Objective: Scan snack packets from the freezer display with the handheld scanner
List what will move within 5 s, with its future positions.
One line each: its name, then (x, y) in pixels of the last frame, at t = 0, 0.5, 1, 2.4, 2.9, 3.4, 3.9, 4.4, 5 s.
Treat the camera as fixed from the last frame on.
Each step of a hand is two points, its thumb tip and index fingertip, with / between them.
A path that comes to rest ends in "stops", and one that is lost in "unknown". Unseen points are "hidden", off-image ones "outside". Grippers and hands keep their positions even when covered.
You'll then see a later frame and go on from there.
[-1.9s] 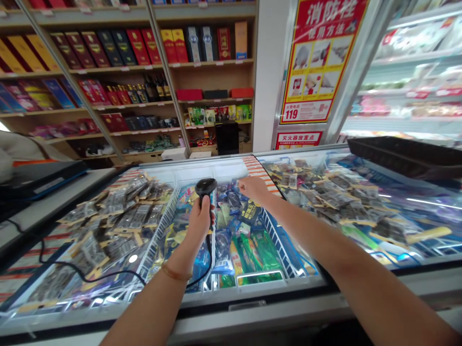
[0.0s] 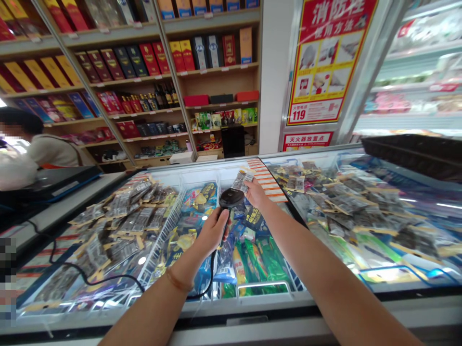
black handheld barcode scanner: (230, 200) (232, 200) (187, 181) hidden (227, 197) (232, 199) (236, 201) stops
clear dark snack packet with tan edges: hidden hidden hidden hidden hidden (256, 170) (246, 184) stops
left hand: (232, 208)/(228, 218) (232, 209)/(230, 219) (187, 185)/(192, 199) unknown
right hand: (241, 180)/(243, 174) (241, 179)/(244, 174) (234, 183)/(238, 181) (244, 190)/(240, 187) (290, 176)/(300, 175) (255, 175)/(257, 171) (246, 176)/(246, 180) stops

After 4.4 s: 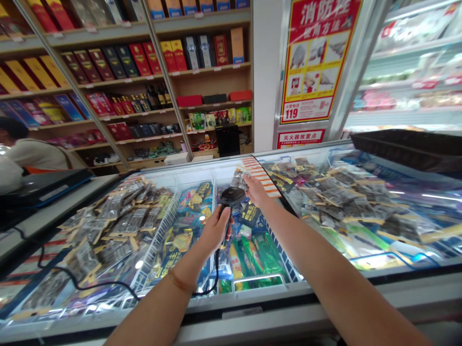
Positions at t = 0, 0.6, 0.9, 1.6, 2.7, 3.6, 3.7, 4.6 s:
black handheld barcode scanner: (231, 197) (232, 198) (235, 200) (159, 181) (55, 226) (223, 187) (224, 187) (222, 192)
clear dark snack packet with tan edges: (239, 181) (239, 180) (239, 180) hidden (132, 193) hidden hidden hidden
left hand: (233, 206)/(229, 216) (233, 208)/(230, 217) (236, 209)/(232, 218) (159, 185)/(169, 199) (48, 227)/(80, 233) (226, 190)/(226, 202) (225, 191)/(226, 203) (222, 197)/(224, 208)

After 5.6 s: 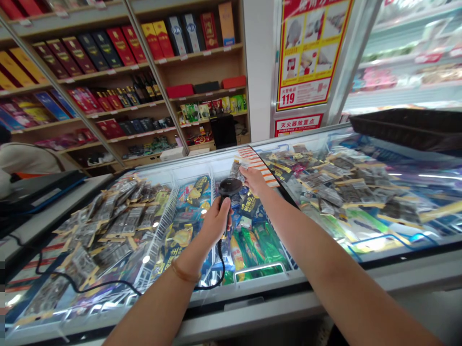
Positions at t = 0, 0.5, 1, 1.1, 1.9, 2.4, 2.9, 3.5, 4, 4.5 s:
black handheld barcode scanner: (230, 188) (234, 190) (235, 191) (236, 190) (201, 177) (47, 223) outside (95, 220) (201, 184) (199, 185)
clear dark snack packet with tan edges: (238, 170) (238, 169) (239, 168) (239, 168) (202, 185) (176, 197) (110, 222) hidden hidden hidden
left hand: (231, 197)/(228, 207) (236, 199)/(232, 210) (237, 200)/(233, 209) (237, 200)/(234, 210) (203, 181)/(207, 195) (39, 224)/(70, 231) outside/(28, 263) (91, 224)/(116, 234) (202, 188)/(208, 200) (204, 195)/(207, 204)

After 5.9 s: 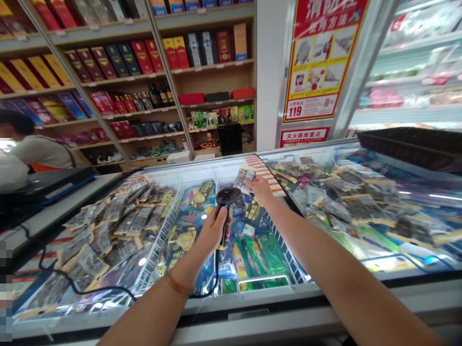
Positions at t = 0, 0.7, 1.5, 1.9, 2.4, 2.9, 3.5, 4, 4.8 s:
black handheld barcode scanner: (227, 197) (235, 199) (89, 196) (45, 220) (151, 202) (227, 190) (223, 193) (227, 197) (233, 198)
clear dark snack packet with tan edges: (245, 180) (222, 182) (195, 185) (125, 189) hidden hidden hidden hidden hidden
clear dark snack packet with tan edges: hidden hidden hidden hidden hidden hidden (291, 169) (240, 177) (240, 178)
left hand: (229, 206)/(227, 218) (235, 211)/(232, 220) (85, 198)/(107, 208) (39, 223)/(70, 230) (145, 202)/(163, 214) (228, 197)/(230, 209) (222, 202)/(228, 215) (228, 206)/(227, 216) (233, 210)/(231, 219)

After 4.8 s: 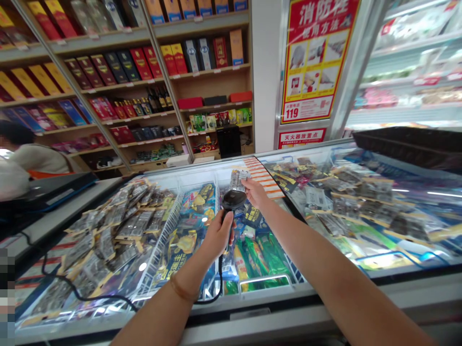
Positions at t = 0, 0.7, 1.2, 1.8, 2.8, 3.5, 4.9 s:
black handheld barcode scanner: (232, 200) (197, 191) (72, 211) (59, 228) (226, 188) (219, 194) (228, 198)
clear dark snack packet with tan edges: (239, 180) (239, 183) (149, 194) (126, 205) hidden hidden hidden
clear dark snack packet with tan edges: hidden hidden hidden hidden (332, 220) (273, 196) (245, 181)
left hand: (233, 211)/(231, 221) (198, 194)/(205, 207) (66, 212)/(97, 220) (54, 231)/(86, 235) (227, 192)/(231, 204) (219, 199)/(224, 210) (229, 205)/(230, 217)
right hand: (238, 179)/(238, 179) (237, 179)/(238, 181) (146, 198)/(160, 194) (131, 209)/(136, 209) (334, 229)/(345, 222) (282, 209)/(275, 194) (244, 175)/(247, 178)

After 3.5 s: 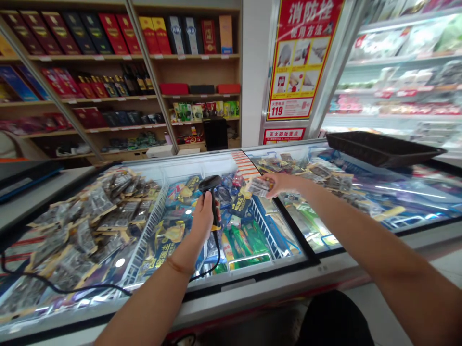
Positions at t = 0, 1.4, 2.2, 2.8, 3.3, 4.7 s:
black handheld barcode scanner: (209, 185) (219, 188) (225, 189) (124, 179) outside (213, 179)
clear dark snack packet with tan edges: (258, 187) (233, 173) (232, 172) (173, 176) (110, 180) hidden
left hand: (210, 189)/(213, 200) (220, 194)/(220, 206) (226, 198)/(224, 208) (121, 182)/(143, 193) outside/(26, 243) (214, 184)/(216, 196)
right hand: (266, 199)/(261, 185) (233, 168)/(234, 171) (234, 167)/(237, 172) unknown

